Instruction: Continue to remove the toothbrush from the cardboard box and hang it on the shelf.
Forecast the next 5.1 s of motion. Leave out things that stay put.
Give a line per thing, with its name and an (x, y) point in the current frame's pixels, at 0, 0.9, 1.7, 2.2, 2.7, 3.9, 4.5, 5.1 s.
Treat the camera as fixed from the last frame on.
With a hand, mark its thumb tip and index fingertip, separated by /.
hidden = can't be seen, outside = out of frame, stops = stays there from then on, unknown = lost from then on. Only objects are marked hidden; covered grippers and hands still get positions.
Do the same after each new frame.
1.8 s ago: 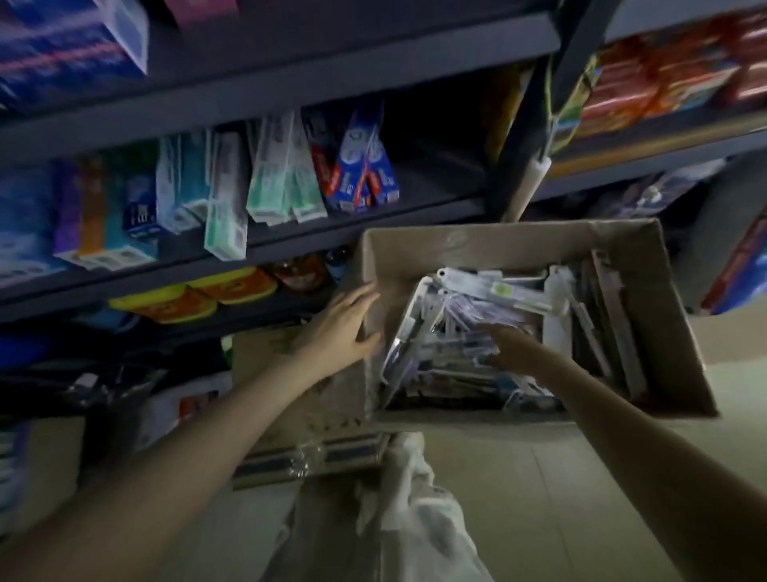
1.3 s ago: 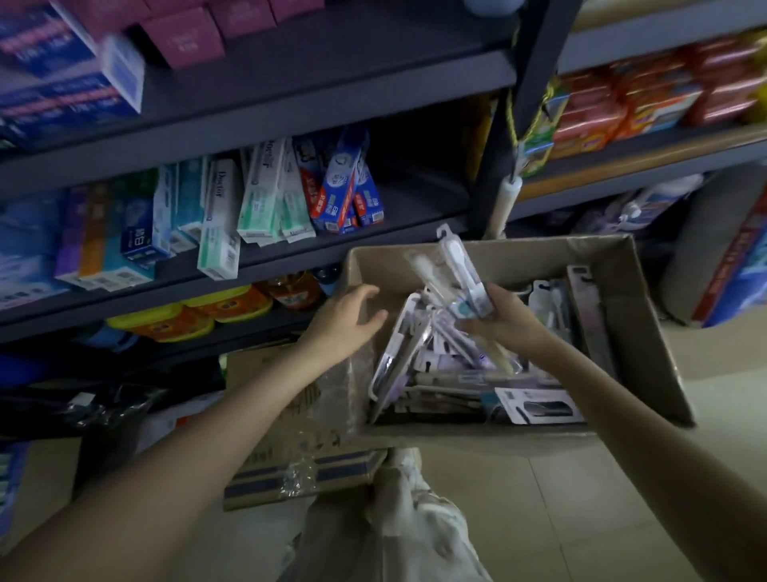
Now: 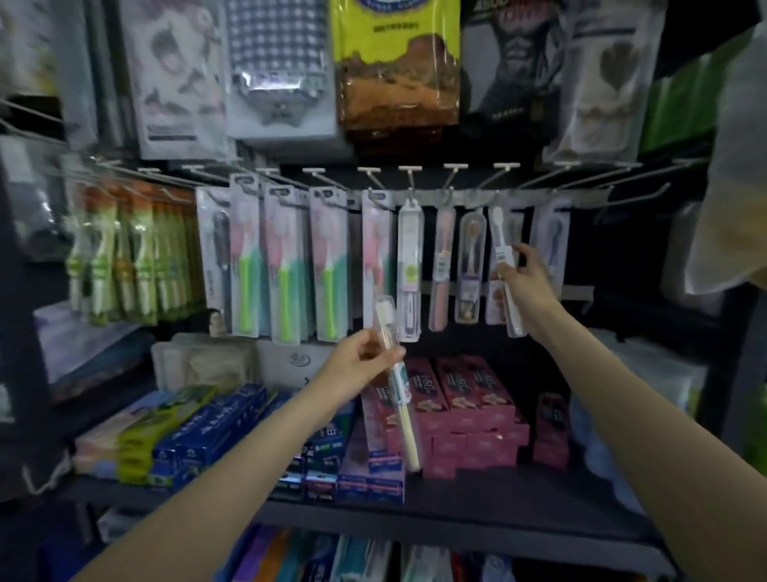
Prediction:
cream toothbrush in slim clear pack: (399, 384) (384, 383) (456, 289) (468, 261) (453, 277) stops
white toothbrush in slim clear pack: (507, 270) (469, 267) (458, 267) (430, 280) (430, 280) hidden hidden hidden
green toothbrush in clear case: hidden hidden hidden hidden hidden outside outside (449, 569)
left hand: (403, 347)/(393, 352) (387, 347)/(378, 349) (401, 318)/(400, 312) (364, 355)/(371, 348) (396, 414)/(410, 411) outside outside (455, 556)/(455, 526)
right hand: (503, 264)/(511, 244) (467, 270)/(470, 245) (451, 293)/(447, 305) (465, 278)/(460, 295) (509, 386)/(509, 386) outside outside (519, 571)/(515, 534)

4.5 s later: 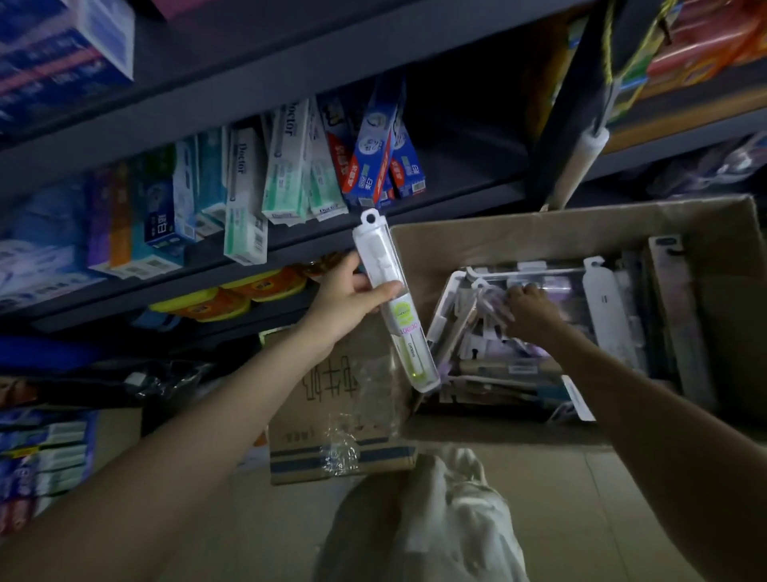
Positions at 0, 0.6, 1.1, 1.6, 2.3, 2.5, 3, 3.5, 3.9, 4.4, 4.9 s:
green toothbrush in clear case: (397, 304) (177, 154) hidden hidden hidden hidden hidden hidden hidden hidden hidden
purple toothbrush in rounded clear case: (509, 306) (269, 86) hidden hidden hidden hidden hidden hidden hidden hidden hidden
orange toothbrush in rounded clear case: hidden hidden hidden hidden hidden hidden hidden hidden hidden (443, 344) (480, 251)
left hand: (401, 282)/(390, 252) (170, 120)/(157, 62) unknown
right hand: (497, 320)/(510, 289) (275, 86)/(256, 5) unknown

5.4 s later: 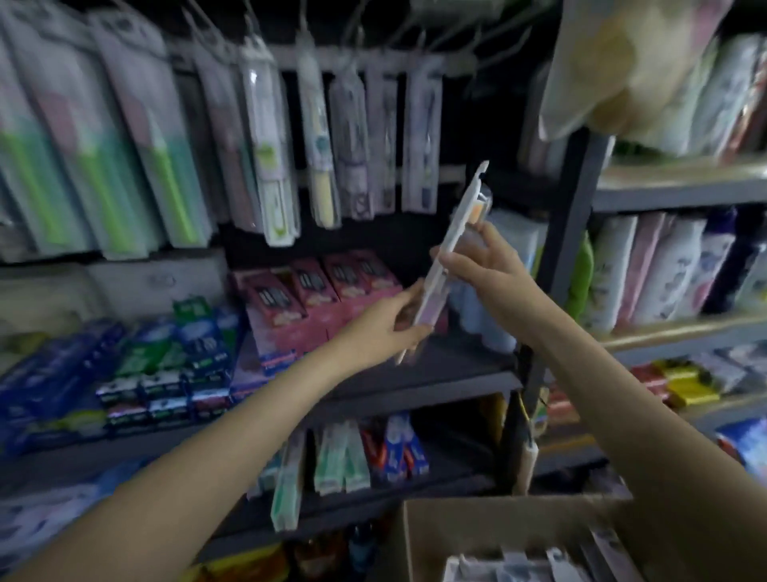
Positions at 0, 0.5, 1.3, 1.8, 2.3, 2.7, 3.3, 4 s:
orange toothbrush in rounded clear case: (447, 264) (407, 169) (394, 140) (356, 157) stops
grey toothbrush on white card: outside outside outside outside outside outside (481, 554) (481, 510)
blue toothbrush on pink-teal card: hidden hidden hidden hidden outside outside outside (544, 555)
left hand: (430, 326)/(430, 279) (283, 194)/(295, 162) (292, 218)/(300, 175) (326, 333)/(343, 309) outside/(441, 568) outside/(436, 575) (492, 571)/(479, 546) (468, 515)/(474, 512)
right hand: (440, 257)/(441, 236) (380, 132)/(410, 114) (384, 127)/(385, 74) (409, 237)/(427, 208) outside outside outside (538, 465)/(536, 467)

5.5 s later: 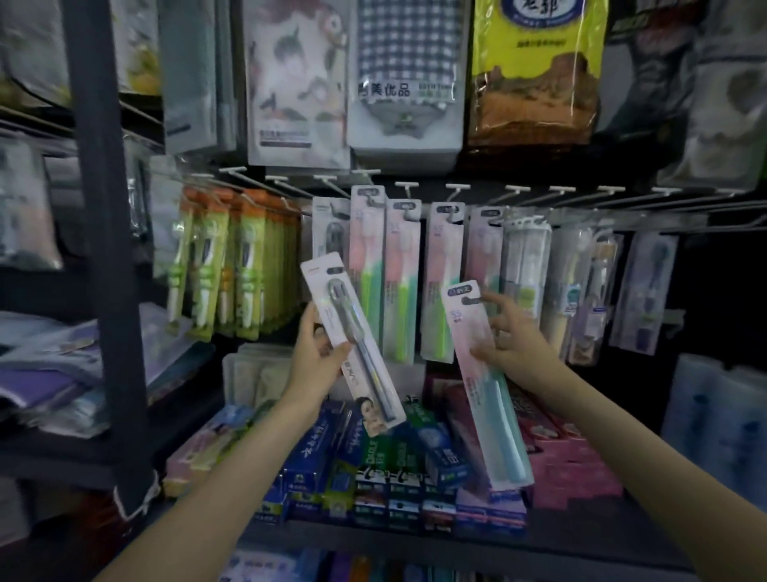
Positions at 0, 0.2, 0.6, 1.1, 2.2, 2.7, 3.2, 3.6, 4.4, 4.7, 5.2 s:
grey toothbrush on white card: (354, 343) (319, 298) (318, 278) (319, 253) (323, 242) (323, 242) (323, 242) (323, 242) (323, 242) (323, 242) (314, 265)
blue toothbrush on pink-teal card: (487, 384) (455, 379) (459, 368) (478, 335) (448, 283) stops
green toothbrush on pink-teal card: (366, 264) (366, 264) (366, 264) (366, 264) (346, 264) (345, 264) (366, 276) (350, 271) (336, 265) (348, 271) (366, 273)
blue toothbrush on pink-teal card: hidden hidden hidden hidden (365, 289) (356, 285) (400, 279) (435, 294) (434, 274) (444, 273) (373, 244)
left hand: (350, 339)/(320, 297) (321, 297)/(290, 254) (329, 279)/(313, 228) (347, 285)/(338, 254) (334, 284)/(327, 277) (331, 282)/(326, 271) (358, 298)/(359, 295) (338, 288)/(339, 289) (311, 273)/(315, 271) (329, 288)/(330, 282) (337, 291)/(339, 285)
right hand: (469, 346)/(473, 296) (436, 340)/(442, 289) (440, 329)/(448, 279) (456, 295)/(462, 252) (379, 322)/(371, 290) (342, 317)/(346, 318) (432, 302)/(419, 278) (486, 303)/(459, 286) (480, 309)/(467, 284) (491, 312)/(478, 292) (359, 310)/(384, 258)

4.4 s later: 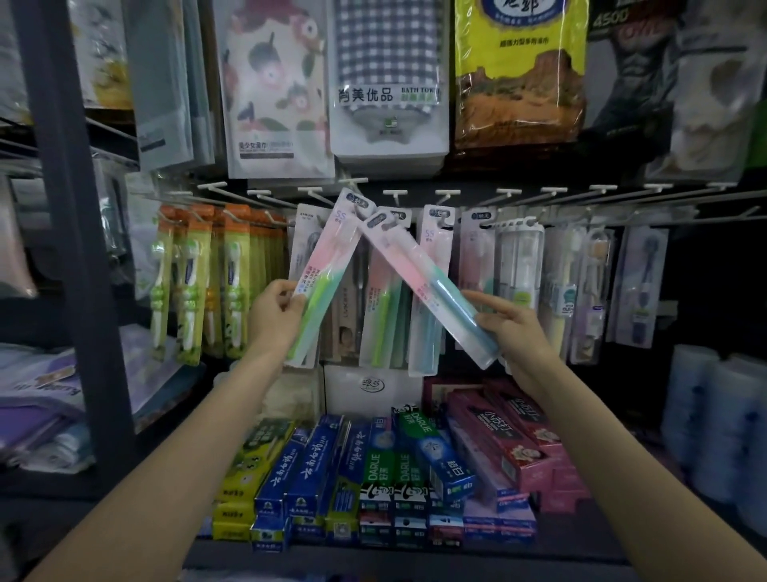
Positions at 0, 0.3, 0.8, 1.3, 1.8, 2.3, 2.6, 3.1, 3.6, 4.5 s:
grey toothbrush on white card: (307, 258) (307, 258) (303, 284) (321, 291) (301, 289) (334, 293) (323, 295) (316, 293) stops
green toothbrush on pink-teal card: (326, 278) (338, 283) (361, 286) (382, 288) (372, 284) (503, 299) (497, 295) (476, 286) stops
blue toothbrush on pink-teal card: (429, 288) (439, 286) (401, 297) stops
left hand: (300, 288)/(304, 285) (320, 302)/(320, 296) (328, 305)/(330, 299) (321, 320)/(313, 309) (295, 309)/(282, 300) (334, 319)/(324, 304) (316, 326)/(307, 293) (495, 500)/(501, 471) outside outside
right hand: (477, 315)/(461, 291) (488, 318)/(473, 298) (352, 324)/(375, 269) (399, 317)/(395, 254) (405, 332)/(383, 265) (514, 312)/(524, 289) (502, 318)/(513, 295) (686, 486)/(679, 464) outside outside

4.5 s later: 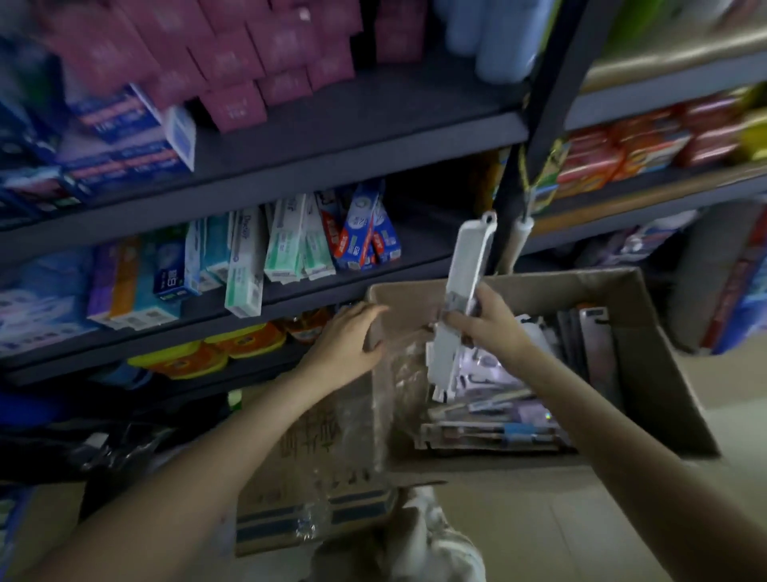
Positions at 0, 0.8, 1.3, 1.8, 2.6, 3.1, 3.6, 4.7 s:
brown toothbrush in case with blue label: (497, 434) (497, 434) (497, 434) (497, 434) (497, 434) (497, 434) (479, 408) outside
cream toothbrush in slim clear pack: hidden hidden hidden hidden hidden hidden (467, 398) outside

